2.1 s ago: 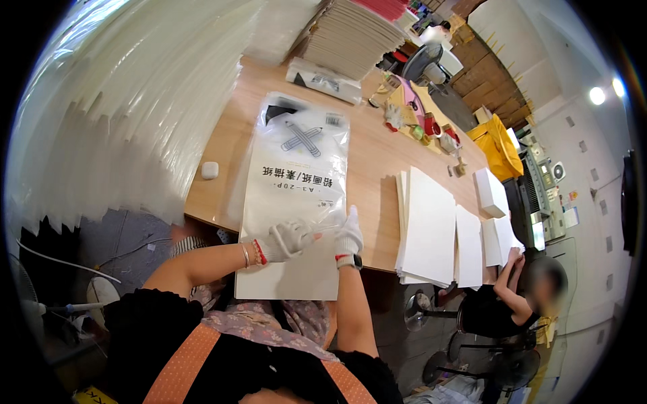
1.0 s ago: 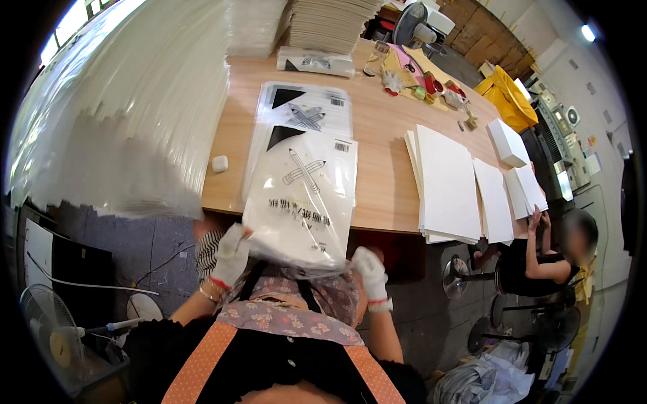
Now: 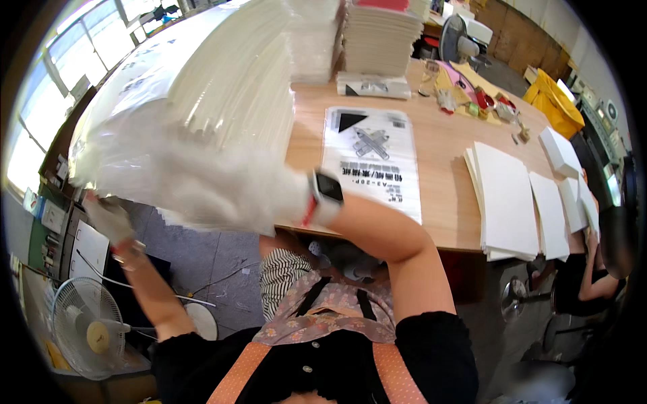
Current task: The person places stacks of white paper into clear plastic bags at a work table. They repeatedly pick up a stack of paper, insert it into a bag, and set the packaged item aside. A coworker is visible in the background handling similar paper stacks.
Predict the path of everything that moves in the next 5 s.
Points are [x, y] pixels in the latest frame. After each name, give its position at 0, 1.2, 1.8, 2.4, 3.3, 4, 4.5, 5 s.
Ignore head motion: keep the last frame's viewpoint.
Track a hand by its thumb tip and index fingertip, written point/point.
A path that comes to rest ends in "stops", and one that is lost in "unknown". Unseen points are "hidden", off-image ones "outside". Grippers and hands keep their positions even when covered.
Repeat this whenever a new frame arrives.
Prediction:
clear printed plastic bag: [371, 162] [375, 161] [384, 162] [387, 167] [387, 167] [376, 170] [380, 168] [380, 184]
stack of white paper: [505, 197] [505, 197] [505, 197] [505, 196] [453, 239] [475, 197] [383, 211] [369, 230]
left hand: [95, 191]/[99, 182] [347, 145]/[351, 151] [388, 139]/[388, 128] [356, 182]/[360, 162] [412, 253]/[412, 242] [379, 132]/[381, 125] [416, 230]/[422, 219] [329, 225]/[327, 219]
right hand: [182, 201]/[169, 164] [383, 196]/[389, 197] [373, 194]/[374, 188] [485, 240]/[503, 223] [474, 275]/[466, 271] [451, 265]/[454, 255] [424, 226]/[436, 221] [413, 235]/[417, 231]

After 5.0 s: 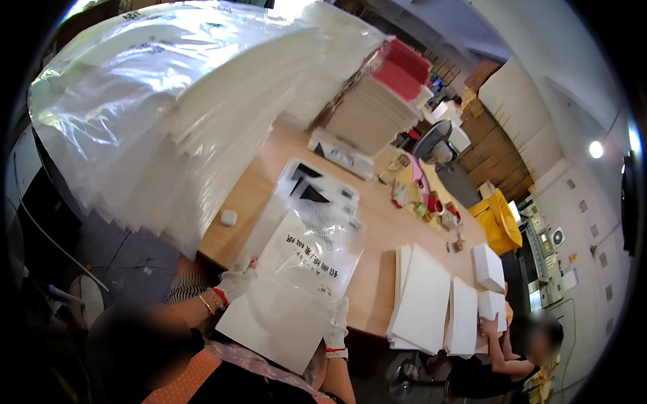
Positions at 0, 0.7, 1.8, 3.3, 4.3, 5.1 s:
clear printed plastic bag: [311, 247] [293, 267] [155, 38] hidden hidden hidden
stack of white paper: [288, 288] [298, 276] [174, 27] hidden hidden hidden
clear printed plastic bag: hidden [329, 201] [329, 201] [310, 237] [322, 237] [317, 244]
stack of white paper: [423, 298] [423, 298] [423, 298] [423, 298] [425, 297] [354, 325]
left hand: [252, 269]/[252, 262] [226, 293]/[230, 291] unknown
right hand: [327, 305]/[331, 302] [314, 348]/[317, 336] [160, 110]/[179, 61] [326, 283]/[332, 280] [392, 325]/[411, 315] [361, 354]/[355, 350]

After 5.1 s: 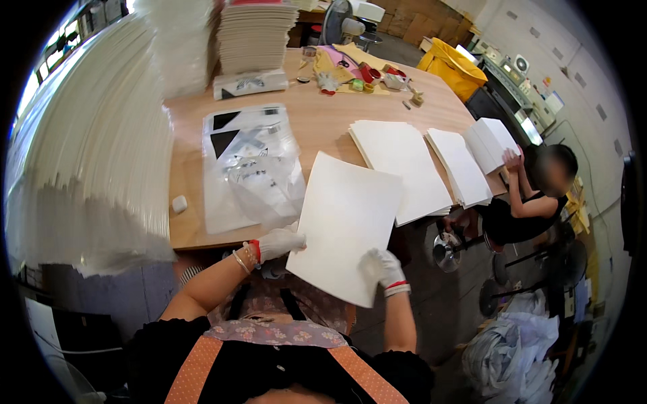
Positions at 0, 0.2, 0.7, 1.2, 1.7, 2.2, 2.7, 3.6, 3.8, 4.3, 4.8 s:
clear printed plastic bag: [258, 172] [258, 172] [252, 179] [270, 180] [271, 207] [263, 215] [255, 184] hidden hidden hidden hidden
stack of white paper: [344, 227] [333, 219] [353, 184] [274, 224] [262, 233] [258, 208] [249, 181] hidden hidden hidden hidden
clear printed plastic bag: hidden hidden hidden hidden hidden [235, 167] [235, 167] [235, 167] [235, 167] [243, 163] [246, 147]
left hand: [303, 246]/[312, 234] [315, 280]/[309, 242] [245, 154]/[253, 144] [297, 237]/[299, 225] [220, 257]/[219, 254] [218, 287]/[219, 282] [248, 237]/[243, 235] [61, 263]/[59, 256] [218, 256]/[219, 255] [255, 201]/[252, 206] [223, 146]/[229, 153]
right hand: [373, 251]/[364, 250] [326, 249]/[326, 243] [357, 254]/[355, 244] [328, 211]/[337, 202] [314, 251]/[312, 238] [325, 264]/[324, 246] [290, 249]/[280, 240] [118, 271]/[97, 250] [239, 288]/[234, 280] [280, 268]/[275, 267] [290, 188]/[293, 181]

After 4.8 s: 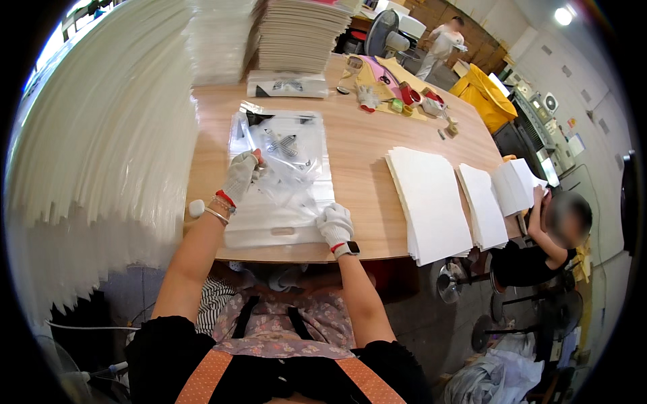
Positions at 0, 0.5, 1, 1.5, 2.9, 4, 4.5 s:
clear printed plastic bag: [283, 162] [294, 181] [296, 190] [296, 190] [299, 195] [297, 195] [294, 186]
stack of white paper: [432, 202] [432, 202] [432, 206] [418, 225] [360, 252] [362, 251] [336, 253]
left hand: [257, 153]/[262, 163] [295, 184]/[298, 166] [273, 226]/[274, 202] [375, 264]/[380, 267] [311, 204]/[318, 195] [300, 208]/[305, 198] [320, 211]/[328, 197]
right hand: [320, 211]/[325, 204] [283, 226]/[287, 215] [416, 264]/[434, 243] [395, 266]/[396, 261] [351, 277]/[352, 269] [351, 279]/[352, 272] [356, 287]/[358, 282]

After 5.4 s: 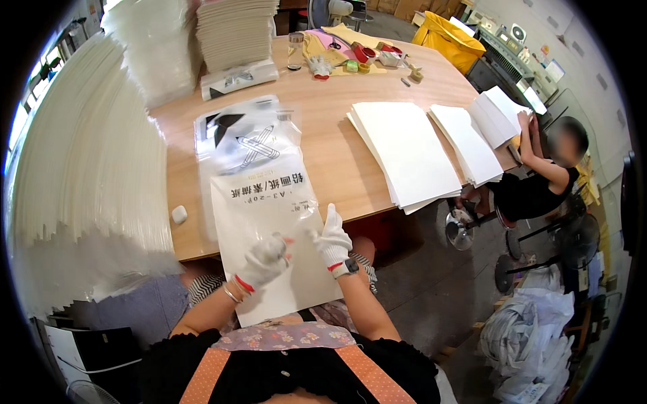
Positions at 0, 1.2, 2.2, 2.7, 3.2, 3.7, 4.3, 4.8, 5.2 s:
clear printed plastic bag: [263, 177] [269, 213] [267, 212] [260, 216] [141, 160] [32, 171] [57, 179] [38, 163] [19, 169]
stack of white paper: [273, 242] [269, 208] [268, 205] [260, 209] [147, 136] [35, 153] [58, 157] [42, 147] [22, 157]
left hand: [288, 256]/[289, 243] [235, 293]/[237, 288] [238, 285]/[239, 286] [207, 271]/[209, 273] [79, 347]/[74, 334] unknown
right hand: [313, 227]/[332, 211] [327, 279]/[326, 263] [320, 283]/[316, 282] [336, 243]/[331, 237] [249, 164]/[242, 143] unknown

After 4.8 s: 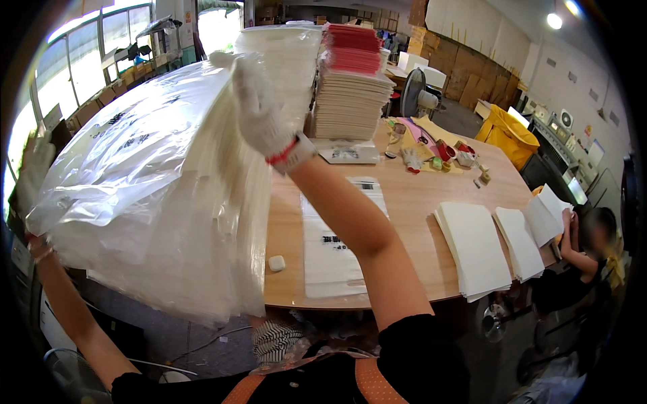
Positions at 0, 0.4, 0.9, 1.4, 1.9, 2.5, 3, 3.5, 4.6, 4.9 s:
clear printed plastic bag: [136, 136] [111, 124] hidden hidden hidden hidden hidden hidden hidden hidden
stack of white paper: [147, 123] [120, 116] hidden hidden hidden hidden hidden hidden hidden hidden
clear printed plastic bag: [336, 240] [336, 240] [359, 239] [365, 237] [379, 229] [368, 243] [368, 243] [368, 243] [362, 248] [368, 265]
stack of white paper: [475, 247] [475, 247] [475, 247] [475, 247] [475, 247] [479, 250] [477, 244] [442, 301] [365, 289] [361, 306]
left hand: [47, 199]/[47, 189] [194, 301]/[190, 288] [358, 278]/[351, 275] [358, 269]/[353, 266] [370, 224]/[371, 216] [347, 258]/[345, 237] [414, 316]/[417, 313] [412, 319]/[412, 310] [378, 305]/[388, 292] [318, 301]/[316, 296]
right hand: [228, 88]/[226, 74] [292, 349]/[292, 343] [362, 354]/[357, 351] [367, 271]/[357, 271] [356, 258]/[362, 243] [462, 298]/[476, 278] [476, 276]/[479, 277] [468, 320]/[461, 318] [404, 287]/[417, 278] [400, 308]/[413, 292]

